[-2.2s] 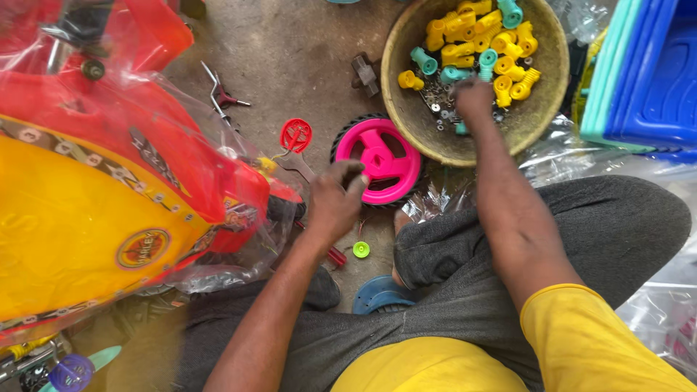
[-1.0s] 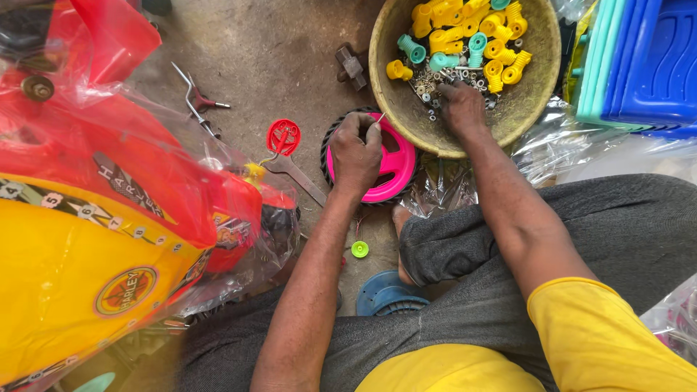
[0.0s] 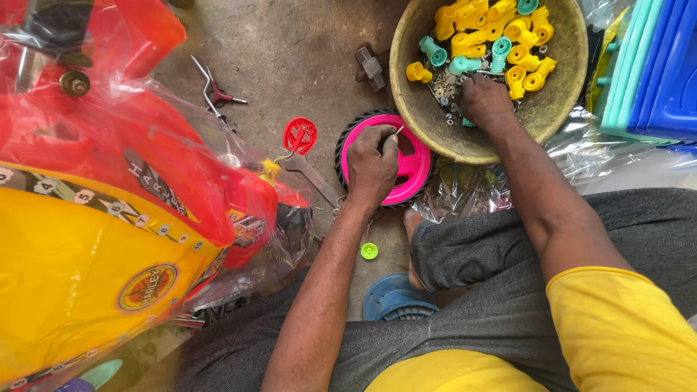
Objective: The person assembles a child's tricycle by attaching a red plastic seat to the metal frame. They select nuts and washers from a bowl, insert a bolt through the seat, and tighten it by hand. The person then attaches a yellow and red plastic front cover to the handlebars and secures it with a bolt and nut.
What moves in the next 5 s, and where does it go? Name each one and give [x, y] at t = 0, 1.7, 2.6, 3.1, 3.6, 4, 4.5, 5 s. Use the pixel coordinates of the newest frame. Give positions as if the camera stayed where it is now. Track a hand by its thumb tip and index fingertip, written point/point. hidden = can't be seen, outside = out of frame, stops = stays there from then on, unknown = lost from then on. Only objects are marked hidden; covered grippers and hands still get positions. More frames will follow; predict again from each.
yellow and red front cover in clear plastic wrap: [93, 234] [93, 234] [112, 264] [116, 314] [185, 166] [140, 205] [126, 213] [82, 228]
chrome tricycle handlebar with black grips: hidden [53, 163] [76, 179] [70, 164] [101, 161] [77, 161] [85, 131] [62, 146]
left hand: [392, 136]/[392, 131] [173, 353]/[169, 348] [142, 251]/[149, 245] [148, 253]/[157, 245] [158, 240]/[166, 232] [163, 242]/[170, 234] [174, 245]/[187, 238] [44, 318]/[50, 300]
right hand: [469, 98]/[471, 88] [496, 21]/[493, 37] [242, 263]/[234, 248] outside [340, 132]/[349, 138] [330, 183]/[295, 181] [288, 232]/[264, 233] [265, 247]/[248, 246]

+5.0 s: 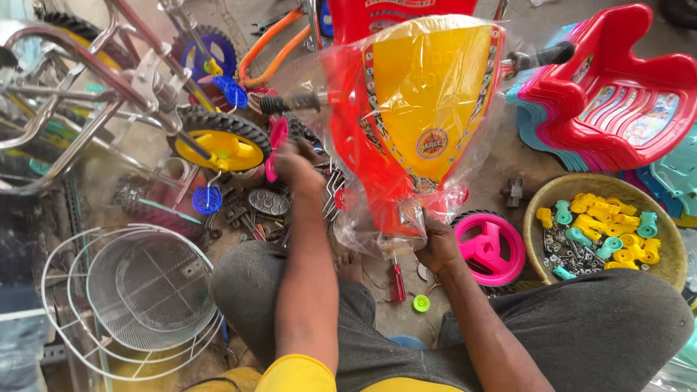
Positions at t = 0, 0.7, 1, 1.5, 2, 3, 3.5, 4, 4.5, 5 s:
yellow and red front cover in clear plastic wrap: [419, 109] [424, 110] [426, 111] [430, 112] [432, 113] [432, 117] [425, 118] [428, 120] [430, 121] [441, 121]
chrome tricycle handlebar with black grips: [414, 78] [412, 82] [412, 83] [416, 88] [417, 91] [415, 96] [410, 94] [412, 82] [425, 78] [421, 86]
left hand: [284, 134]/[296, 130] [316, 116]/[324, 101] [325, 123]/[332, 112] [326, 124]/[331, 109] [328, 129]/[331, 118] [325, 158]/[325, 127] [310, 135]/[323, 112] [304, 98]/[328, 98] [303, 96]/[329, 95] [308, 94]/[333, 93]
right hand: [427, 209]/[411, 202] [452, 205]/[437, 203] [452, 204]/[438, 199] [454, 203]/[436, 199] [459, 199]/[445, 192] [470, 191]/[450, 191] [456, 199]/[441, 199] [433, 221]/[443, 237] [429, 231]/[422, 220] [478, 241]/[468, 226]

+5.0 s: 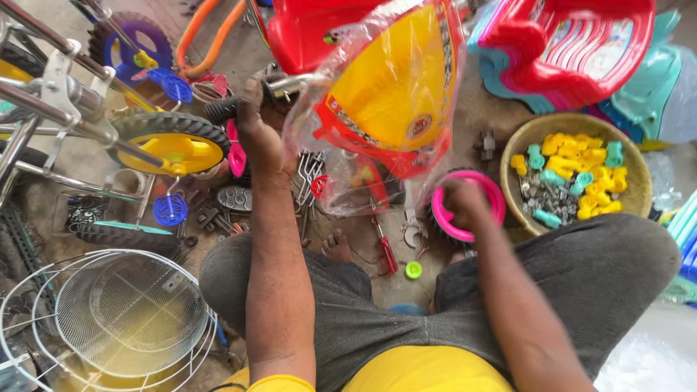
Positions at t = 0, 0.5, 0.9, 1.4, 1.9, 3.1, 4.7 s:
yellow and red front cover in clear plastic wrap: [394, 93] [383, 94] [372, 88] [371, 75] [362, 66] [387, 87] [384, 87]
chrome tricycle handlebar with black grips: [370, 57] [356, 59] [341, 59] [344, 52] [344, 46] [361, 54] [351, 58]
left hand: [246, 84]/[275, 79] [245, 87]/[273, 80] [240, 92]/[265, 83] [241, 92]/[259, 82] [246, 93]/[259, 86] [265, 110]/[259, 90] [309, 107]/[291, 100]
right hand: [453, 205]/[441, 193] [421, 166]/[408, 162] [395, 189]/[388, 181] [393, 190]/[377, 181] [386, 194]/[371, 190] [428, 195]/[415, 194] [406, 200]/[395, 192]

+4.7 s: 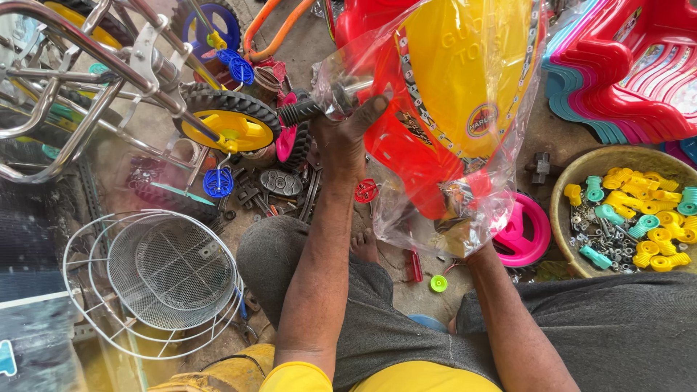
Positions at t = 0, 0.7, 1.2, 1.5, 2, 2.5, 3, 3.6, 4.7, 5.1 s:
yellow and red front cover in clear plastic wrap: [452, 93] [446, 89] [441, 115] [431, 113] [430, 119] [441, 106] [439, 111] [428, 120] [438, 112] [468, 93]
chrome tricycle handlebar with black grips: [430, 60] [422, 57] [421, 62] [419, 58] [419, 64] [418, 58] [418, 58] [440, 56] [419, 83] [443, 79]
left hand: [377, 104]/[361, 94] [369, 101]/[358, 94] [377, 105]/[363, 91] [362, 108]/[359, 99] [353, 107]/[355, 94] [374, 112]/[358, 102] [371, 103]/[362, 91] [333, 88]/[342, 100] [395, 128]/[386, 128] [406, 131]/[400, 129]
right hand: [449, 211]/[439, 201] [447, 246]/[450, 245] unknown

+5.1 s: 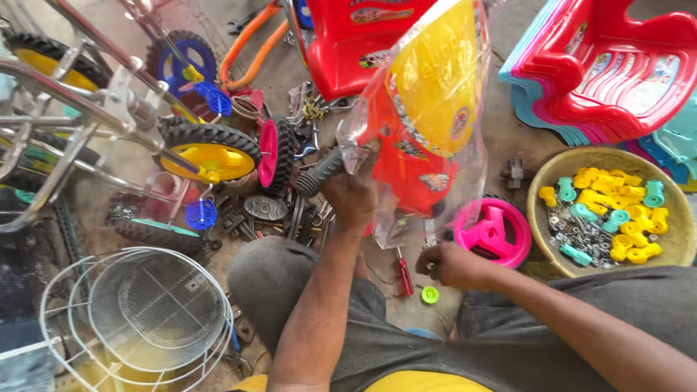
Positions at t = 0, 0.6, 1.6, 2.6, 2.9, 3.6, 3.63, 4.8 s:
yellow and red front cover in clear plastic wrap: [427, 109] [426, 96] [427, 93] [413, 110] [419, 96] [426, 98] [426, 98] [366, 133]
small metal bolt: hidden [377, 148] [364, 142] [359, 146] [357, 148] [359, 152] [359, 152] hidden
left hand: [374, 148]/[369, 146] [375, 147]/[368, 140] [357, 169]/[361, 156] [353, 151]/[343, 143] [350, 149]/[343, 143] [350, 156]/[346, 139] [350, 156]/[345, 139] [532, 234]/[527, 232]
right hand: [429, 273]/[420, 272] [387, 164]/[388, 151] [372, 149]/[370, 139] [389, 256]/[385, 246] [385, 171]/[383, 163] [366, 157]/[375, 145] [366, 157]/[374, 147] [622, 243]/[625, 239]

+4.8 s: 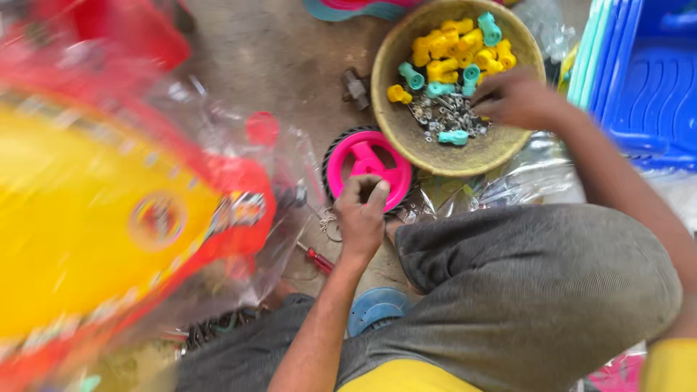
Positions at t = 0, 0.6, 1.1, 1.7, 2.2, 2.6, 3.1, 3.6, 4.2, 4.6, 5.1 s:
yellow and red front cover in clear plastic wrap: [98, 218] [98, 218] [98, 218] [98, 218] [98, 218] [124, 143] [138, 149] [123, 146] [126, 146] [130, 149] [128, 151]
chrome tricycle handlebar with black grips: hidden hidden hidden hidden [6, 291] [5, 269] [19, 271] [4, 272] [7, 276] stops
small metal bolt: hidden hidden hidden hidden hidden [36, 338] [51, 345] [40, 351] stops
small metal nut: hidden hidden hidden hidden hidden [38, 353] [36, 365] [7, 391] [14, 384] [15, 389] [29, 371]
left hand: [383, 184]/[380, 183] [414, 187]/[410, 171] [417, 188]/[414, 177] [401, 200]/[396, 186] outside outside [21, 384]/[13, 346] [27, 379]/[14, 348] [27, 384]/[8, 353] stops
right hand: [481, 112]/[483, 103] [439, 117]/[434, 107] [440, 115]/[439, 111] [441, 116]/[447, 111] unknown

